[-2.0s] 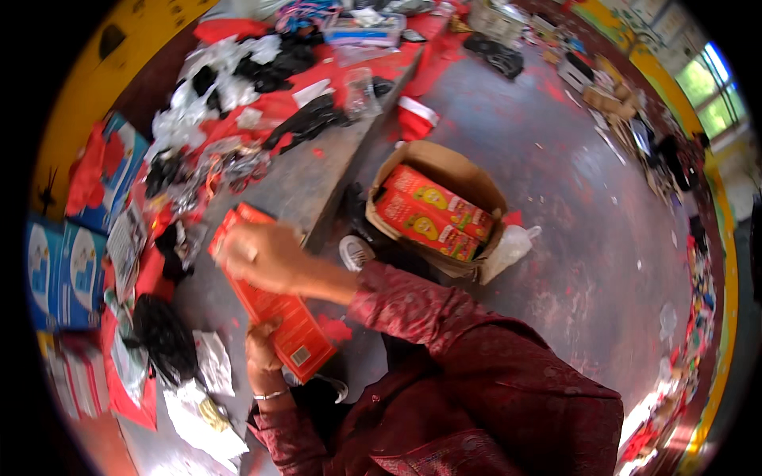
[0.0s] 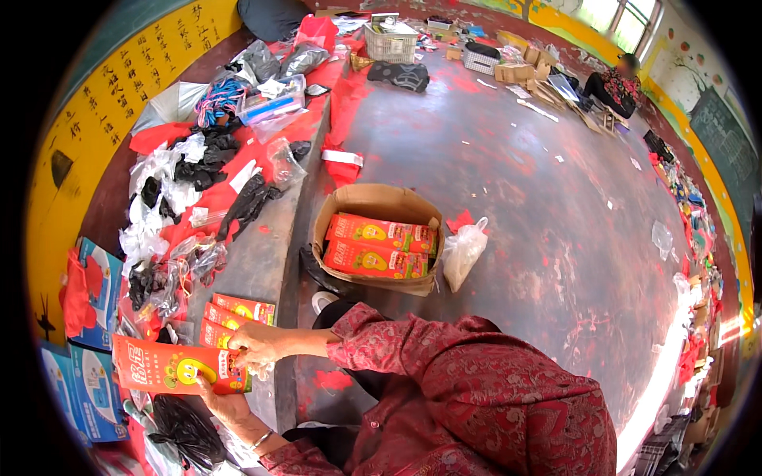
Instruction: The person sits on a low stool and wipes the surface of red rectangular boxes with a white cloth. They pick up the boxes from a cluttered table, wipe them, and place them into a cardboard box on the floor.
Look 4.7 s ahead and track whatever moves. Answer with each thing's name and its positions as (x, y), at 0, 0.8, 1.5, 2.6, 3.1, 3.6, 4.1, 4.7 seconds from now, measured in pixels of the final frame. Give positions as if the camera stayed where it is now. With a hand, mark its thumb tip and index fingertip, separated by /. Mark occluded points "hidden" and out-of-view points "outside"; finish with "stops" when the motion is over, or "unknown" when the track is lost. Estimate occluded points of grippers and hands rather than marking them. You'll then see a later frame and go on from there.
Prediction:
red rectangular box with yellow cartoon foot: (181, 367) (186, 366) (324, 151) (380, 227) (379, 211) (383, 239) (373, 233) hidden
white wiping cloth: (258, 367) (254, 374) (383, 213) hidden hidden hidden hidden (261, 305)
left hand: (196, 379)/(196, 360) (191, 372)/(193, 357) (200, 374)/(208, 371) (224, 368)/(231, 369) (228, 363)/(235, 364) (230, 365)/(238, 366) (233, 365)/(241, 365) (321, 371)/(317, 380)
right hand: (240, 369)/(251, 355) (229, 360)/(238, 360) (369, 182)/(365, 188) (398, 250)/(396, 220) (403, 235)/(392, 199) (413, 246)/(400, 224) (410, 239)/(402, 214) (230, 318)/(247, 305)

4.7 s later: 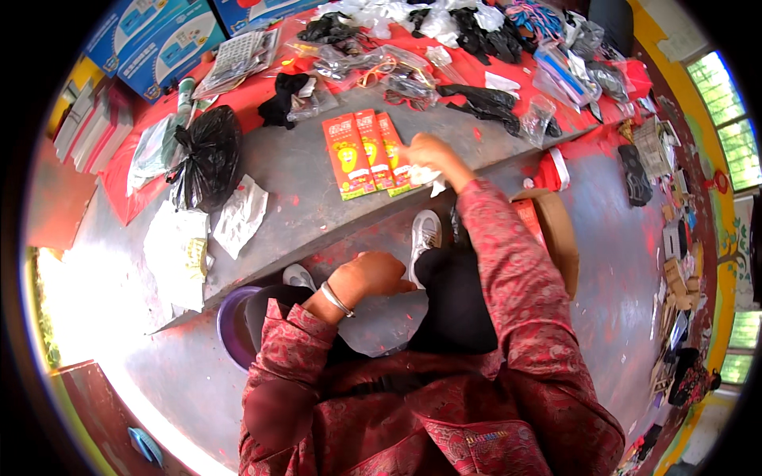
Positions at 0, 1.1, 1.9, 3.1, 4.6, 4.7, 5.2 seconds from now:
red rectangular box with yellow cartoon foot: (348, 156) (332, 149) (347, 134) (334, 153) (376, 253) (380, 249) (329, 216)
white wiping cloth: (425, 177) (374, 174) (398, 171) (427, 173) (355, 165) (405, 135) (322, 198)
left hand: (411, 285)/(391, 281) (376, 280)/(370, 276) (377, 283)/(373, 279) (380, 301)/(373, 291) (369, 268)/(376, 213) (370, 271)/(371, 208) (284, 193)/(322, 181)
right hand: (391, 151)/(413, 161) (364, 156)/(364, 154) (389, 154)/(386, 150) (382, 177)/(384, 173) (376, 172)/(373, 161) (419, 140)/(420, 132) (329, 229)/(326, 224)

